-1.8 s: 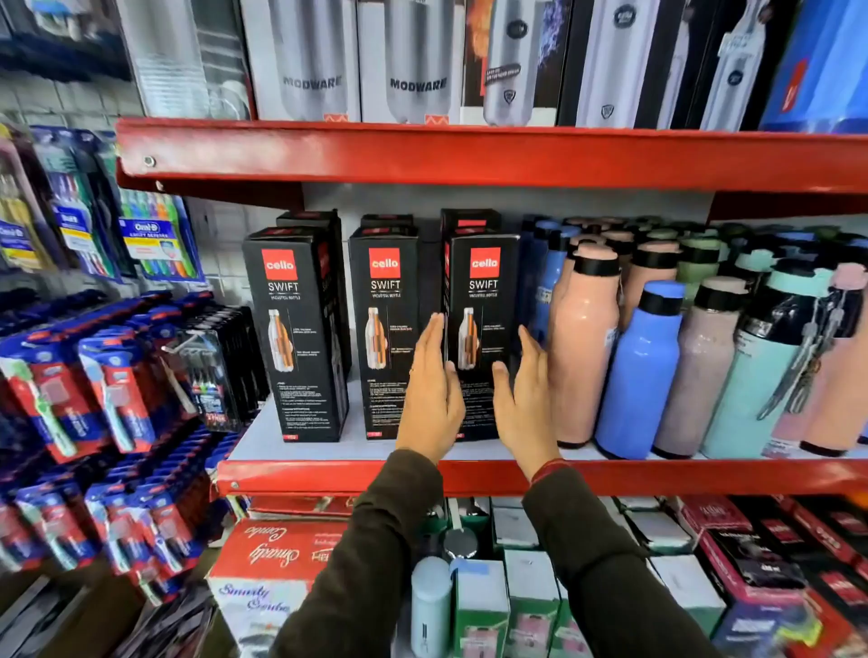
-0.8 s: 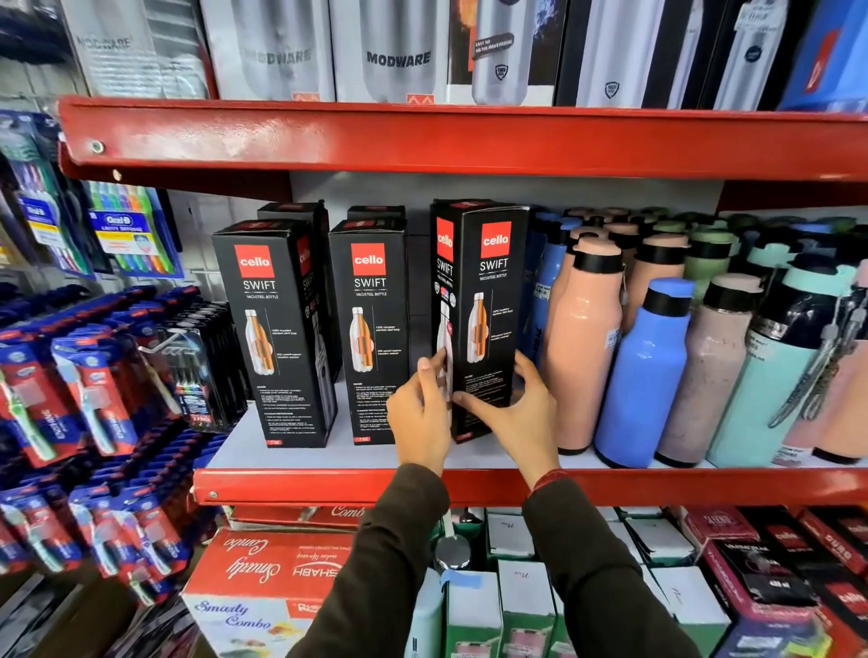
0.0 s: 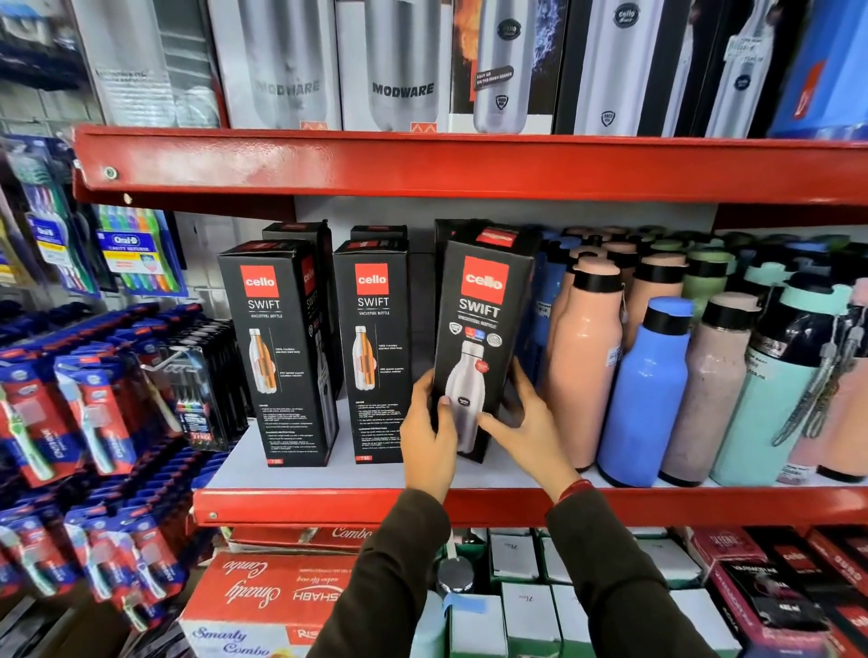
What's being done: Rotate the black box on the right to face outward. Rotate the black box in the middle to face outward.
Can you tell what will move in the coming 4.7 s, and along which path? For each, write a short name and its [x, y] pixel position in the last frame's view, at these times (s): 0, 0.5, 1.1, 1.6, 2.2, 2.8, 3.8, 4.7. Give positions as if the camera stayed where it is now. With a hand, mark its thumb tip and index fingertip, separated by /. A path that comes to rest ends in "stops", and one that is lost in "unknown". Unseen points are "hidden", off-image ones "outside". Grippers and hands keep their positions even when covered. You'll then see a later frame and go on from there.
left hand: [443, 398]/[439, 370] [448, 413]/[441, 382] [444, 413]/[434, 380] [414, 410]/[411, 374] [348, 401]/[346, 378] [328, 398]/[350, 387] [346, 419]/[336, 396] [347, 422]/[330, 389]
right hand: [476, 416]/[507, 356] [489, 413]/[501, 366] [486, 417]/[500, 376] [475, 411]/[481, 393] [408, 420]/[410, 380] [351, 435]/[404, 375] [393, 411]/[403, 363] [399, 417]/[414, 375]

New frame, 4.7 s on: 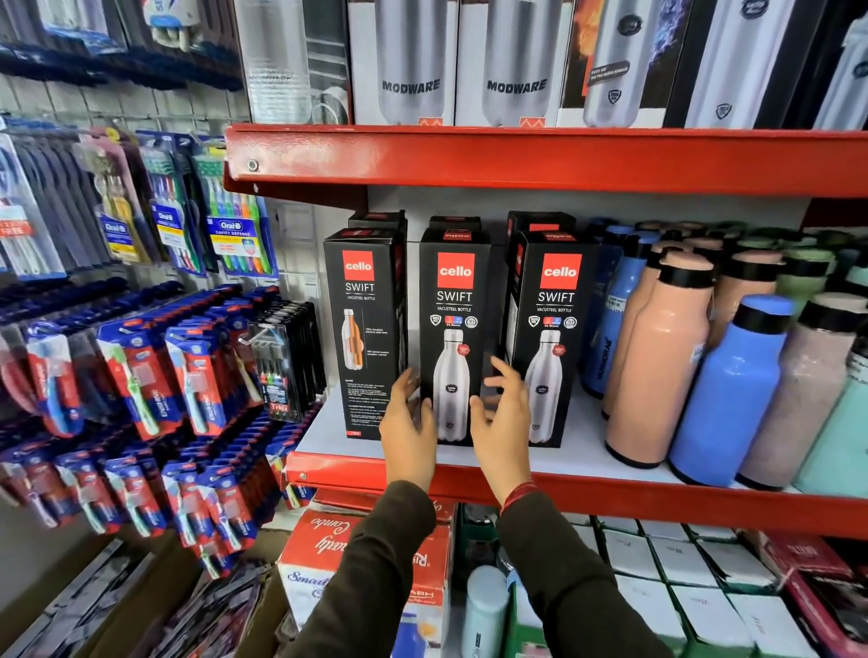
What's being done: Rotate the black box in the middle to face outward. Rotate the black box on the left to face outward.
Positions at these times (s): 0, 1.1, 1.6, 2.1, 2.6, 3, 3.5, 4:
black Cello Swift bottle box: [366, 335] [370, 329] [370, 327] [352, 325] [366, 333] [362, 333] [354, 341] [349, 344]
left hand: [427, 401]/[411, 370] [339, 378]/[342, 359] [306, 371]/[316, 357] [319, 379]/[322, 357] [329, 390]/[333, 366] [327, 385]/[329, 364] [318, 395]/[319, 376] [310, 404]/[310, 385]
right hand: [476, 399]/[493, 361] [372, 405]/[389, 366] [330, 399]/[394, 362] [357, 391]/[386, 343] [376, 396]/[390, 355] [374, 386]/[385, 363] [369, 394]/[382, 375] [365, 404]/[376, 381]

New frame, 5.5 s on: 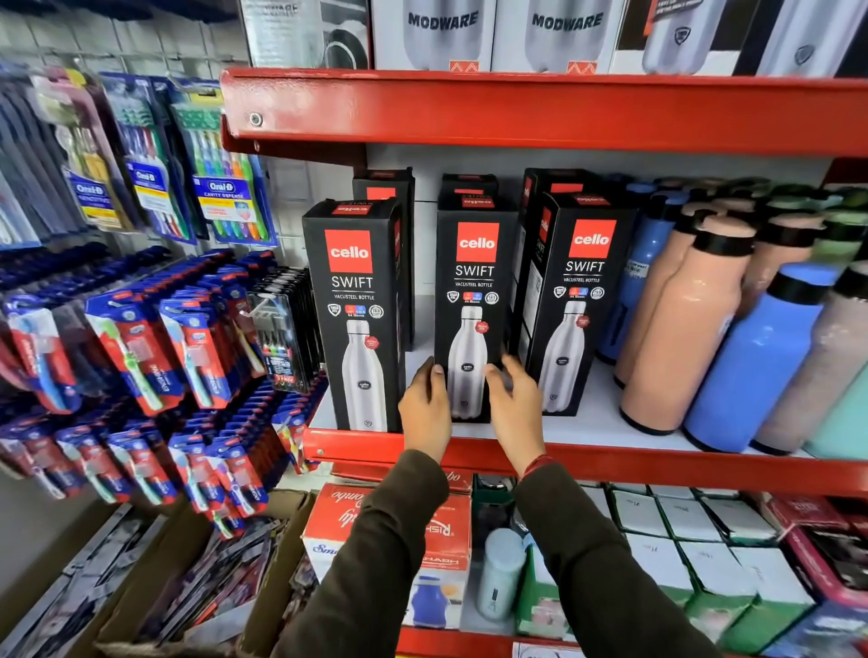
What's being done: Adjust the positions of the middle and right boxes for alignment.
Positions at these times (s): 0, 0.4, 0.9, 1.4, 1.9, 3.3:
black Cello Swift bottle box: [572, 307] [572, 307] [572, 307] [572, 307] [568, 306] [587, 330]
left hand: [434, 368]/[437, 360] [432, 386]/[431, 376] [435, 396]/[426, 378] [534, 380]/[537, 347] [541, 356]/[529, 347] [554, 391]/[541, 382]
right hand: [491, 368]/[497, 354] [491, 388]/[497, 369] [499, 394]/[503, 374] [590, 372]/[596, 349] [590, 362]/[592, 352] [613, 405]/[607, 391]

